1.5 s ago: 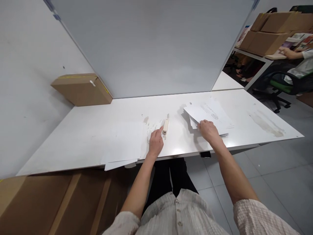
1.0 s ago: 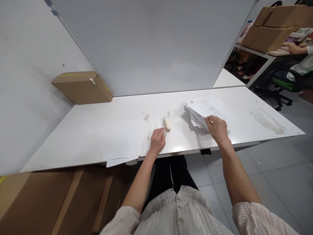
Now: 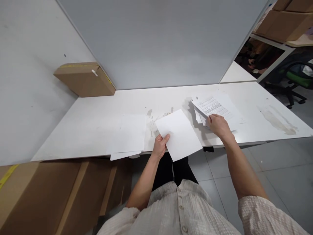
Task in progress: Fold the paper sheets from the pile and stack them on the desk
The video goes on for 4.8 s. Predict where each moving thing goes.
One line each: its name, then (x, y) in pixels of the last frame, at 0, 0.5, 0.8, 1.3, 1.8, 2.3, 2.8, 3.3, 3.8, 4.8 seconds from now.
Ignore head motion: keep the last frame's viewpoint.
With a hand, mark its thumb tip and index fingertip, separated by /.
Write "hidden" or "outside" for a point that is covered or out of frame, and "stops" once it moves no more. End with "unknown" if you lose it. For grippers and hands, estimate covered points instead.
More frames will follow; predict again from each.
white paper sheets: (179, 134) (172, 132) (172, 132) (179, 138) (176, 138) (181, 137) (178, 133) (180, 132) (185, 125) (182, 156)
left hand: (170, 134)/(170, 131) (167, 134)/(167, 131) (166, 134)/(167, 131) (167, 136)/(169, 133) (163, 135)/(168, 132) (166, 140)/(169, 135) (165, 136)/(167, 132) (166, 136)/(168, 134) (167, 138)/(167, 138) (174, 149)/(171, 156)
right hand: (209, 118)/(208, 122) (209, 121)/(209, 122) (215, 116)/(213, 118) (204, 128)/(204, 132) (194, 139)/(195, 143) (194, 132)/(194, 129) (189, 132)/(189, 132) (192, 133)/(192, 131) (196, 130)/(196, 129) (191, 149)/(190, 147)

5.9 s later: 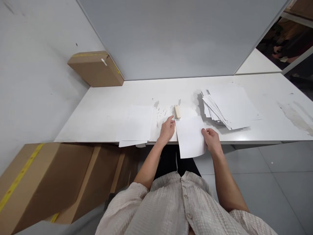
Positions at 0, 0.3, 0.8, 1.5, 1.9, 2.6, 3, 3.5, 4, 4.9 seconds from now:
white paper sheets: (191, 136) (192, 134) (192, 134) (185, 140) (138, 123) (136, 120) (133, 123) stops
white paper sheets with a stamp: hidden hidden hidden hidden hidden hidden (245, 105) (229, 105) (231, 104) (175, 140)
left hand: (173, 123)/(174, 116) (172, 123)/(178, 113) (171, 124)/(178, 116) (171, 138)/(174, 136) (133, 121)/(132, 123) (148, 129)/(147, 119) (168, 131)/(169, 124) (168, 132)/(171, 126) (168, 133)/(171, 126) (148, 133)/(164, 129)
right hand: (202, 129)/(203, 133) (204, 127)/(204, 131) (204, 127)/(204, 130) (200, 137)/(199, 140) (185, 140)/(182, 141) (196, 145)/(194, 147) (221, 108)/(230, 104) (241, 106)/(238, 106) (232, 110)/(230, 109) (191, 145)/(198, 149)

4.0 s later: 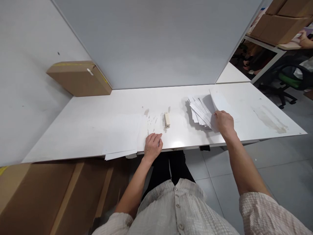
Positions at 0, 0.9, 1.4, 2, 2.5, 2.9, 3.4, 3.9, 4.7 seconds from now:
white paper sheets with a stamp: (215, 110) (167, 148) (159, 149) (162, 142) (167, 138) (172, 125) (169, 132) (179, 119) (174, 133)
left hand: (160, 140)/(162, 134) (138, 143)/(155, 137) (148, 142)/(151, 139) (155, 141)/(157, 135) (158, 136)/(159, 132) (158, 127)/(159, 126) (158, 128)/(158, 123) (160, 133)/(158, 129) (155, 130)/(157, 129)
right hand: (216, 115)/(214, 114) (182, 151)/(189, 155) (206, 142)/(204, 138) (173, 148)/(175, 137) (179, 130)/(179, 129) (183, 124)/(183, 123) (179, 127)/(178, 123) (188, 122)/(189, 119) (189, 139)/(195, 125)

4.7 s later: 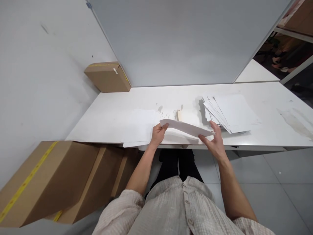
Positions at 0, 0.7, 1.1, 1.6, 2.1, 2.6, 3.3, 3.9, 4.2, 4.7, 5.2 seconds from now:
white paper sheets with a stamp: (186, 129) (183, 131) (189, 143) (197, 144) (194, 150) (193, 144) (194, 139) (195, 144) (181, 141) (138, 129) (137, 129)
left hand: (168, 125)/(169, 124) (169, 127)/(170, 126) (175, 136)/(172, 132) (183, 138)/(183, 137) (186, 140)/(184, 143) (174, 126)/(176, 121) (173, 127)/(180, 120) (173, 125)/(171, 117) (173, 139)/(174, 141) (135, 128)/(130, 125) (174, 134)/(177, 127)
right hand: (201, 136)/(208, 123) (199, 132)/(199, 134) (194, 149)/(195, 149) (198, 159)/(199, 157) (204, 153)/(202, 152) (201, 145)/(199, 144) (201, 141)/(200, 140) (203, 145)/(201, 143) (190, 144)/(189, 140) (194, 148)/(191, 145) (223, 117)/(233, 113)

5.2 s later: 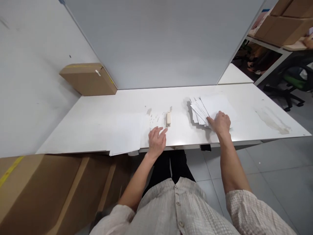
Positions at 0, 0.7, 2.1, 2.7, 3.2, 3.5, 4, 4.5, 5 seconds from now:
paper sheets with printed table: (218, 110) (198, 111) (170, 131) (172, 126) (170, 125) (170, 127) (167, 123) (170, 129) (168, 121)
left hand: (164, 136)/(166, 129) (168, 136)/(168, 128) (156, 129)/(164, 128) (162, 134)/(165, 128) (158, 127)/(160, 121) (154, 124)/(156, 119) (142, 129)/(141, 126) (156, 133)/(156, 130) (156, 132)/(156, 130)
right hand: (209, 117)/(218, 113) (200, 130)/(198, 133) (182, 131)/(182, 134) (183, 129)/(181, 126) (180, 126)/(178, 120) (179, 127)/(178, 123) (186, 127)/(188, 125) (185, 130)/(184, 127) (188, 126)/(188, 126)

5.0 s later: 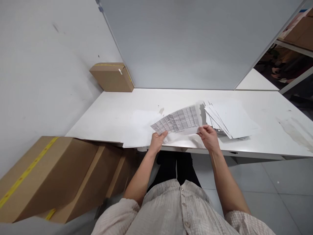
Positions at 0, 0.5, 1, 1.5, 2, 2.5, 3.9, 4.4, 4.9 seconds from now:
paper sheets with printed table: (180, 121) (189, 129) (193, 147) (192, 144) (192, 144) (185, 144) (139, 128) stops
white paper sheet: hidden hidden hidden hidden hidden (229, 118) (233, 116) (226, 108) (183, 138)
left hand: (168, 131)/(168, 128) (174, 141)/(175, 137) (177, 139)/(175, 147) (175, 128)/(180, 121) (172, 129)/(180, 123) (173, 141)/(176, 142) (144, 127)/(142, 124) (156, 128)/(156, 126) (171, 136)/(171, 133)
right hand: (200, 128)/(201, 128) (196, 134)/(194, 132) (200, 145)/(198, 144) (199, 142)/(197, 140) (199, 141)/(196, 140) (195, 144)/(193, 139) (222, 126)/(231, 121) (225, 129)/(219, 126) (210, 141)/(204, 140)

